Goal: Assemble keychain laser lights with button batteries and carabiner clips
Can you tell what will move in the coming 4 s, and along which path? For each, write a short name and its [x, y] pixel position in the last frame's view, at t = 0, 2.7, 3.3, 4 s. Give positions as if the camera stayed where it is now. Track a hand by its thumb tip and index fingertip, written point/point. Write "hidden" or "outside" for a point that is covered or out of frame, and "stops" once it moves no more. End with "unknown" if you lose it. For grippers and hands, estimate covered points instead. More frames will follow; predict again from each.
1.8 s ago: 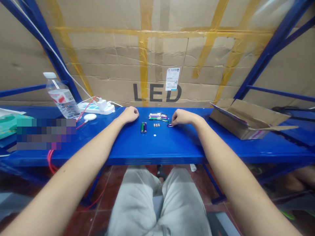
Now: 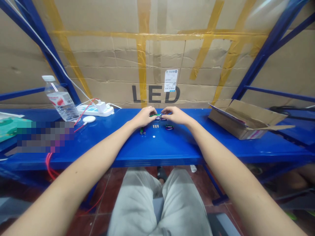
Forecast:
right hand: [162, 117]/[161, 115] [164, 109]/[167, 109] [160, 114]/[165, 116] [165, 113]/[167, 116]

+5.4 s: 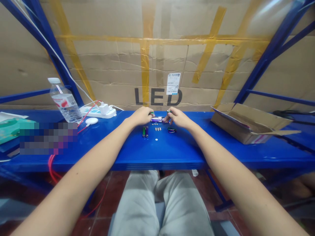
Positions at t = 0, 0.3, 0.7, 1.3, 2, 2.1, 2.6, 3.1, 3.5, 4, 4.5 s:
green laser pointer body: [152, 115] [153, 121] [154, 122] [156, 122] [156, 122] [155, 120] [147, 125] [138, 131] [141, 132] stops
green carabiner clip: [169, 111] [164, 116] [164, 116] [165, 117] [165, 116] [165, 116] [167, 114] [167, 114] [166, 115] stops
left hand: [153, 116]/[153, 118] [148, 123]/[153, 126] [151, 125]/[155, 126] [155, 125]/[155, 127] [155, 125]/[155, 127] [155, 123]/[155, 125] [138, 119]/[139, 117] [140, 130]/[140, 129] [141, 130]/[142, 129] [140, 130]/[142, 130] [163, 118]/[164, 116]
right hand: [166, 114]/[168, 115] [163, 118]/[163, 119] [163, 119]/[164, 121] [164, 118]/[164, 120] [162, 118]/[165, 119] [162, 118]/[165, 119] [164, 115]/[166, 117] [165, 117]/[167, 119] [164, 118]/[166, 120] stops

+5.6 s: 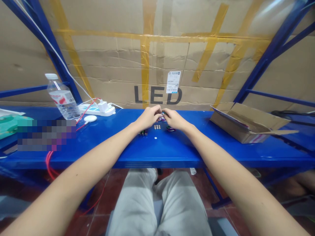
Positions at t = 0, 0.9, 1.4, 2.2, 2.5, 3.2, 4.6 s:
purple laser pointer body: [155, 119] [155, 119] [155, 119] [155, 119] [155, 119] [157, 120] [161, 113]
green carabiner clip: [163, 112] [174, 113] [175, 122] [174, 122] [173, 122] [171, 126] [171, 127]
purple carabiner clip: hidden [165, 119] [165, 119] [165, 119] [165, 119] [165, 119] [169, 112]
left hand: [161, 115]/[160, 115] [141, 115]/[142, 115] [139, 123]/[139, 124] [139, 124]/[140, 126] [141, 118]/[142, 119] [155, 118]/[158, 119] [162, 114]/[162, 115]
right hand: [163, 114]/[159, 114] [173, 114]/[173, 115] [175, 123]/[176, 124] [175, 123]/[173, 122] [174, 124]/[171, 123] [173, 124]/[170, 125] [163, 116]/[167, 116]

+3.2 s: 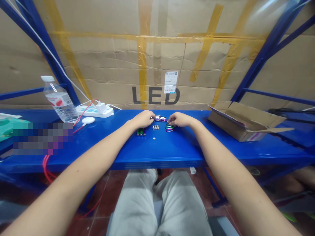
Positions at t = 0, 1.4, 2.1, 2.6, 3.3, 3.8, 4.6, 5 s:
purple laser pointer body: [155, 120] [159, 114] [158, 116] [158, 115] [154, 119] [156, 118] [152, 118] [151, 118]
purple carabiner clip: [163, 119] [167, 112] [164, 114] [163, 113] [164, 113] [166, 112] stops
left hand: [153, 119]/[156, 120] [160, 115]/[160, 115] [158, 116]/[159, 117] [159, 114]/[158, 118] [159, 117]/[158, 118] [156, 118]/[155, 120] [152, 120]/[154, 123] [149, 118]/[152, 120]
right hand: [172, 124]/[168, 125] [161, 116]/[165, 116] [160, 116]/[161, 118] [161, 115]/[162, 116] [163, 114]/[162, 115] [166, 113]/[165, 114] stops

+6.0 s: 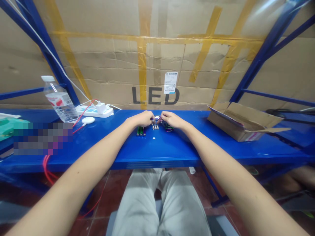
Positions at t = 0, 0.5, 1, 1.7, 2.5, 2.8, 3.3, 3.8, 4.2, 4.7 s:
purple laser pointer body: [153, 121] [153, 120] [150, 115] [130, 127] [135, 131] stops
left hand: [149, 123]/[155, 125] [150, 123]/[155, 125] [150, 118]/[154, 116] [133, 125]/[132, 125] [136, 128]/[138, 128] [135, 126]/[136, 126] [143, 122]/[144, 122] [143, 123]/[145, 125] [143, 124]/[145, 125] [144, 120]/[145, 122]

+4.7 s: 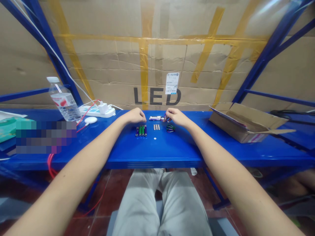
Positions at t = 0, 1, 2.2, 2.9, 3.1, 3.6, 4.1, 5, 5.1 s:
purple carabiner clip: [167, 115] [161, 113] [161, 113] [171, 115] [174, 121] stops
left hand: [145, 121]/[146, 122] [158, 113]/[159, 113] [159, 115]/[161, 114] [146, 111]/[145, 109] [138, 113]/[139, 110] [134, 121]/[135, 118] [136, 125]/[137, 123] [137, 126]/[138, 126] [137, 126]/[139, 126]
right hand: [165, 113]/[166, 117] [161, 117]/[156, 117] [162, 115]/[158, 117] [171, 118]/[168, 116] [174, 123]/[174, 124] stops

